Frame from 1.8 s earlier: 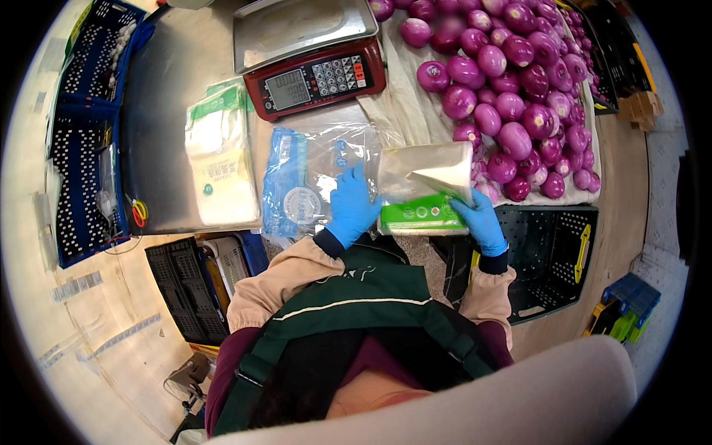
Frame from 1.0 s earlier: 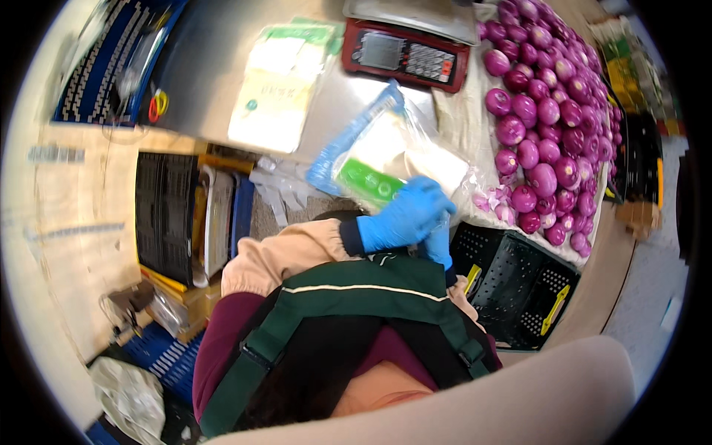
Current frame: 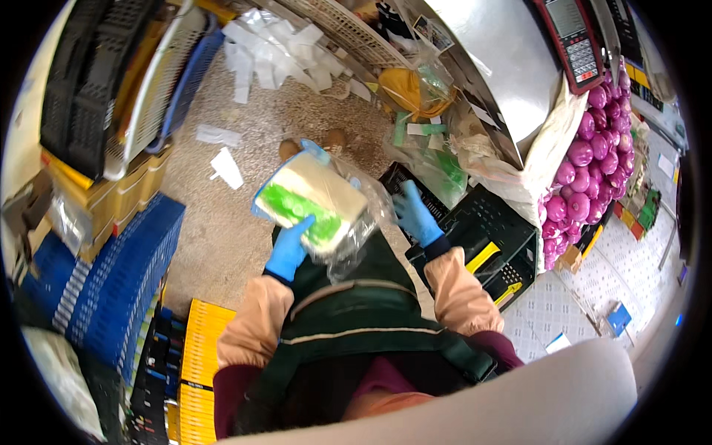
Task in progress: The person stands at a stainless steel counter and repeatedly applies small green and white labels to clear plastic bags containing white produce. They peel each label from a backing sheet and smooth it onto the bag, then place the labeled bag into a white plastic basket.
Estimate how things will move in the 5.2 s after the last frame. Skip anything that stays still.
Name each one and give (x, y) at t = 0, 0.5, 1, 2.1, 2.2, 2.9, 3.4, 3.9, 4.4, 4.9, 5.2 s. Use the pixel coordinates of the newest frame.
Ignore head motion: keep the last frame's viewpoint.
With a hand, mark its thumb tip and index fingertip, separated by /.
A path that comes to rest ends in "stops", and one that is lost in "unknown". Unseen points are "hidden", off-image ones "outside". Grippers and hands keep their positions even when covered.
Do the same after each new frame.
stack of clear bags with green band: (311, 202) (436, 121) (437, 78) stops
clear and blue plastic wrapper: (320, 207) (432, 126) (435, 80) stops
bunch of white backing paper strips: (278, 53) (278, 53) (278, 53) (280, 56) (280, 53) (308, 80) (337, 96) (350, 93) (434, 139) (406, 128) (393, 155)
white paper scrap: (227, 168) (227, 168) (227, 168) (224, 79) (227, 72) hidden hidden hidden hidden hidden hidden
short backing paper strip: (218, 136) (218, 136) (218, 136) (232, 66) (236, 57) hidden hidden hidden hidden hidden hidden
long backing paper strip: hidden hidden hidden hidden hidden (262, 25) (262, 25) (346, 130) hidden hidden hidden
translucent trash bag: (434, 167) (434, 167) (434, 167) (434, 167) (434, 167) (434, 167) (434, 167) (434, 167) (434, 167) (434, 167) (429, 121)
left hand: (313, 217)/(313, 205) (344, 181)/(345, 176) (311, 173)/(314, 169) (240, 63)/(223, 72) (246, 57)/(230, 65) (304, 101)/(303, 107) (290, 79)/(280, 57) (354, 138)/(348, 130) (384, 127)/(369, 120) (402, 143)/(402, 140) (397, 135)/(399, 137)
right hand: (406, 187)/(394, 188) (450, 156)/(446, 148) (418, 123)/(419, 123) (325, 46)/(324, 46) (320, 45)/(318, 45) (345, 102)/(346, 101) (371, 125)/(374, 122) (359, 132)/(354, 132) (460, 166)/(461, 166) (405, 149)/(404, 144) (378, 191)/(385, 188)

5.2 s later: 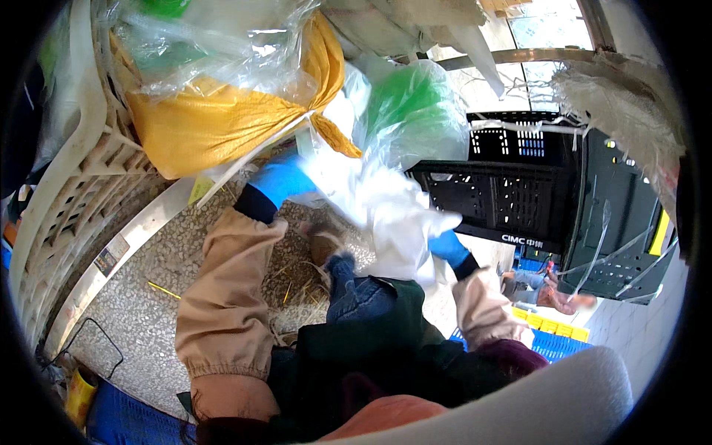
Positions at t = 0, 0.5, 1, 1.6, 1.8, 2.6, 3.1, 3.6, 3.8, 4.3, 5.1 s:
bunch of white backing paper strips: (395, 222) (353, 215) (354, 215) hidden hidden hidden hidden hidden hidden hidden hidden
translucent trash bag: (406, 117) (421, 124) (439, 129) (486, 188) (439, 164) (405, 146) (404, 123) (378, 179) stops
left hand: (331, 159)/(333, 151) (339, 135)/(340, 101) (366, 130)/(368, 107) (475, 319)/(465, 329) (427, 223)/(431, 231) (331, 199)/(336, 202) (417, 170)/(418, 162) (223, 297)/(211, 280) (256, 376)/(237, 371) outside/(349, 444) (407, 416)/(390, 407)
right hand: (414, 237)/(412, 218) (379, 210)/(381, 194) (374, 220)/(375, 195) (411, 67)/(410, 64) (380, 87)/(385, 81) (304, 64)/(301, 53) (345, 165)/(328, 148) (325, 178)/(309, 171) (362, 230)/(345, 223) (400, 342)/(387, 339) (457, 370)/(427, 366)

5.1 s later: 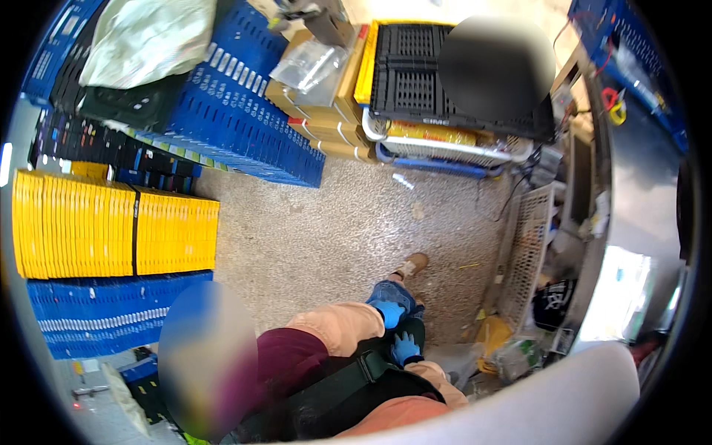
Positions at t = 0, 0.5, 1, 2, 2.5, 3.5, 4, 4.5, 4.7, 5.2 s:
tied bundle of white plastic bags: (306, 65) (306, 65) (312, 73) (258, 55) (247, 67) (310, 53) (301, 43) stops
empty clear plastic wrapper: (323, 82) (323, 82) (331, 95) (322, 55) (292, 34) (476, 118) (447, 331) (447, 309) (448, 346) (426, 331)
metal bag sealer with lever: (323, 20) (323, 20) (323, 20) (323, 20) (323, 20) (323, 20) (323, 20) (306, 23) (311, 31) (439, 10)
left hand: (400, 315)/(403, 311) (326, 208)/(327, 209) (308, 87)/(306, 92) (254, 96)/(267, 95) (238, 107)/(251, 102) (288, 76)/(297, 72) (288, 60)/(298, 60) (321, 27)/(331, 29) (335, 25)/(346, 28) (462, 9)/(472, 15)
right hand: (390, 345)/(395, 334) (446, 323)/(447, 322) (353, 84)/(357, 86) (304, 70)/(307, 71) (304, 83)/(300, 86) (512, 151)/(512, 146) (428, 361)/(436, 363) (439, 334)/(437, 331) (422, 357)/(427, 355) (412, 343)/(412, 343)

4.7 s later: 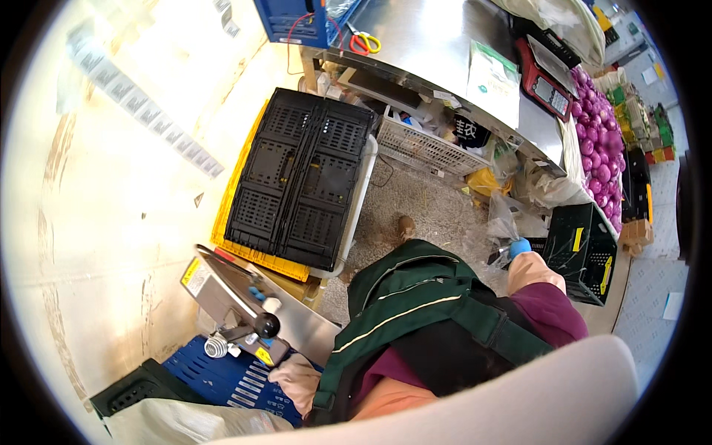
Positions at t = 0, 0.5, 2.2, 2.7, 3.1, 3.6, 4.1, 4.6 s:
empty clear plastic wrapper: (503, 222) (483, 239) (510, 213) (498, 207) hidden hidden hidden hidden
metal bag sealer with lever: (247, 311) (327, 177) outside (379, 5) (383, 10) (383, 10) hidden hidden
folded black plastic crate: (298, 178) (298, 178) (298, 178) (298, 178) (298, 178) (298, 178) (299, 185) (332, 255)
left hand: (235, 286)/(237, 276) (289, 164)/(289, 156) (349, 55)/(351, 55) (385, 250)/(387, 244) (372, 283)/(371, 277) (364, 303)/(369, 293) (466, 272)/(462, 269) (458, 283)/(456, 279)
right hand: (508, 241)/(507, 238) (493, 249)/(492, 249) (539, 221)/(539, 219) (500, 227)/(496, 227) (466, 185)/(461, 186) (333, 175)/(320, 171) (304, 167)/(287, 170) (341, 223)/(310, 233)

